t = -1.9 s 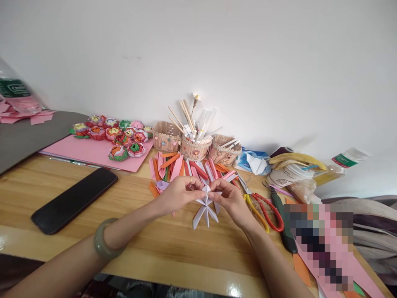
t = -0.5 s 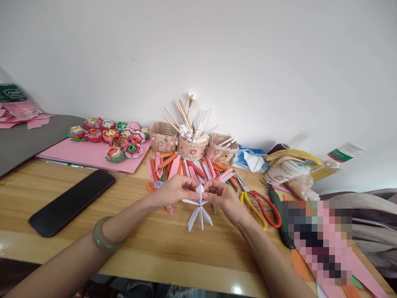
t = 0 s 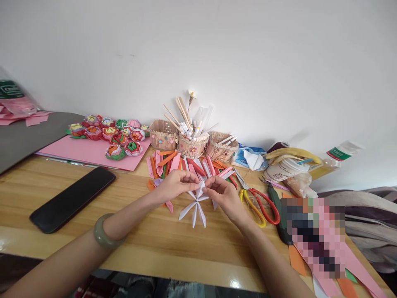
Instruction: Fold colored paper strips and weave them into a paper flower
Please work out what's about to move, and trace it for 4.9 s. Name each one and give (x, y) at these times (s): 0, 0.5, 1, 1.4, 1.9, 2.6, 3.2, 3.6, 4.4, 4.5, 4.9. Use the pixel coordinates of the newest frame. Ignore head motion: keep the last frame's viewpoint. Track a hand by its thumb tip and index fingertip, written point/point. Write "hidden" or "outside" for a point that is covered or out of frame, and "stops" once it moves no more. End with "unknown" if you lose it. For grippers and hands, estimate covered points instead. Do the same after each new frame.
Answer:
lavender and orange paper flower: (197, 202) (199, 198) (200, 195) (201, 192) (199, 187) (200, 182) (198, 180) (196, 181) (197, 188) stops
left hand: (201, 187)/(200, 186) (199, 186)/(200, 184) (199, 187)/(198, 185) (196, 189)/(197, 193) (201, 179)/(202, 178) (196, 176)/(196, 177) (194, 173)/(193, 173) (196, 174)/(193, 176) (196, 171)/(204, 179) (202, 182)/(207, 179) (200, 191)/(208, 183)
right hand: (202, 189)/(205, 189) (204, 187)/(204, 188) (205, 189)/(204, 191) (204, 191)/(202, 191) (210, 186)/(207, 180) (201, 187)/(203, 189) (199, 189)/(203, 191) (200, 189)/(199, 178) (207, 187)/(203, 186) (207, 185)/(203, 182) (203, 186)/(200, 182)

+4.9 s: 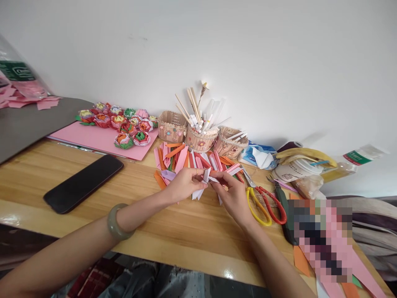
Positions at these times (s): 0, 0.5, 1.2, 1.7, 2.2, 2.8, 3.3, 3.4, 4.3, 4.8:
left hand: (209, 186)/(216, 178) (206, 186)/(217, 175) (210, 184)/(208, 172) (211, 175)/(204, 174) (210, 171)/(199, 174) (211, 177)/(206, 165) (208, 174)/(205, 174) (208, 174)/(205, 175) (204, 180)/(206, 190) (209, 177)/(216, 176)
right hand: (212, 181)/(208, 176) (212, 183)/(210, 182) (214, 183)/(205, 179) (212, 184)/(205, 181) (215, 183)/(206, 178) (216, 185)/(210, 177) (214, 186)/(212, 185) (215, 187)/(213, 186) (217, 181)/(214, 183) (212, 182)/(210, 185)

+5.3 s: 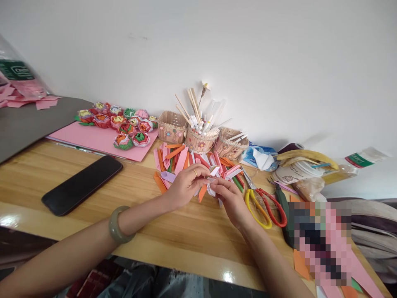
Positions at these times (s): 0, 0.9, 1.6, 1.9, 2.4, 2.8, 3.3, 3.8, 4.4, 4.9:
lavender and orange paper flower: (210, 182) (212, 186) (215, 187) (213, 185) (214, 185) (215, 186) (212, 187) (208, 190) (205, 189) (205, 187)
left hand: (208, 179)/(213, 182) (212, 176)/(214, 181) (211, 185)/(213, 179) (210, 184)/(212, 180) (211, 186)/(214, 179) (210, 186)/(215, 182) (213, 185)/(209, 184) (209, 183)/(206, 182) (207, 184)/(206, 183) (205, 181)/(205, 180)
right hand: (211, 186)/(212, 191) (218, 184)/(215, 177) (217, 185)/(217, 179) (215, 188)/(216, 181) (215, 189)/(215, 184) (216, 189)/(218, 190) (217, 186)/(219, 190) (211, 184)/(213, 184) (211, 186)/(212, 188) (210, 186)/(211, 184)

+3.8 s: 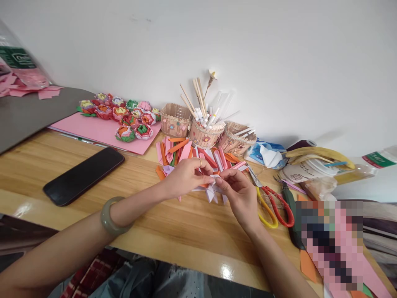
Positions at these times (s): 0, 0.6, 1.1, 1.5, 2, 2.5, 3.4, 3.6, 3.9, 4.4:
lavender and orange paper flower: (213, 185) (209, 185) (210, 183) (209, 183) (211, 183) (211, 176) (209, 173) (210, 173) (215, 181) (216, 186)
left hand: (214, 179)/(211, 178) (212, 179)/(211, 179) (210, 176)/(210, 176) (210, 177)/(208, 177) (213, 170)/(217, 169) (211, 167)/(214, 171) (206, 158)/(203, 161) (204, 157)/(204, 160) (204, 153)/(206, 173) (218, 185)/(218, 178)
right hand: (216, 180)/(218, 179) (216, 181)/(216, 183) (215, 181)/(215, 180) (214, 181)/(213, 182) (220, 183)/(216, 182) (215, 179)/(215, 186) (224, 177)/(226, 188) (226, 170)/(219, 171) (226, 173)/(221, 175) (221, 177)/(217, 172)

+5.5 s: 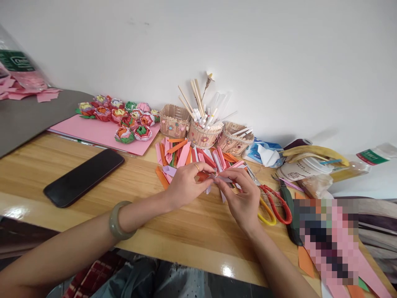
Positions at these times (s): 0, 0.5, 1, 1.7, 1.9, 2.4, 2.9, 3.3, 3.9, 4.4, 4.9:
lavender and orange paper flower: (215, 180) (215, 180) (215, 182) (215, 182) (216, 182) (213, 185) (210, 187) (212, 186) (210, 186) (213, 184) (215, 175)
left hand: (212, 178)/(214, 173) (214, 180)/(214, 173) (215, 180)/(212, 178) (216, 180)/(213, 176) (217, 180)/(213, 177) (216, 180)/(213, 178) (211, 179)/(211, 180) (212, 178)/(211, 177) (212, 178)/(210, 178) (213, 175)/(218, 176) (212, 169)/(213, 172)
right hand: (217, 179)/(218, 177) (218, 180)/(221, 183) (218, 179)/(220, 183) (218, 180)/(221, 183) (219, 180)/(222, 183) (218, 179)/(221, 180) (218, 182)/(217, 183) (220, 179)/(220, 180) (216, 180)/(216, 180) (222, 181)/(220, 182) (225, 176)/(221, 177)

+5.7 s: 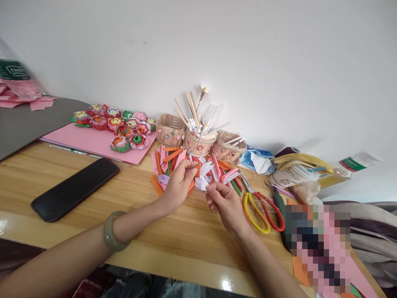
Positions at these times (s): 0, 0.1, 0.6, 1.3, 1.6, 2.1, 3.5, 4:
lavender and orange paper flower: (203, 175) (203, 175) (200, 177) (209, 189) (209, 188) (210, 188) (211, 192) (212, 195)
left hand: (196, 168)/(197, 169) (196, 168)/(196, 169) (197, 165)/(196, 168) (211, 189)/(211, 182) (208, 188)/(210, 181) (207, 189)/(213, 183) (210, 192)/(214, 188) (211, 195)/(216, 189)
right hand: (207, 186)/(208, 198) (206, 186)/(209, 198) (221, 183)/(217, 191) (217, 188)/(214, 183) (218, 189)/(215, 185) (213, 192)/(214, 187) (215, 195)/(216, 196) (215, 197)/(217, 199)

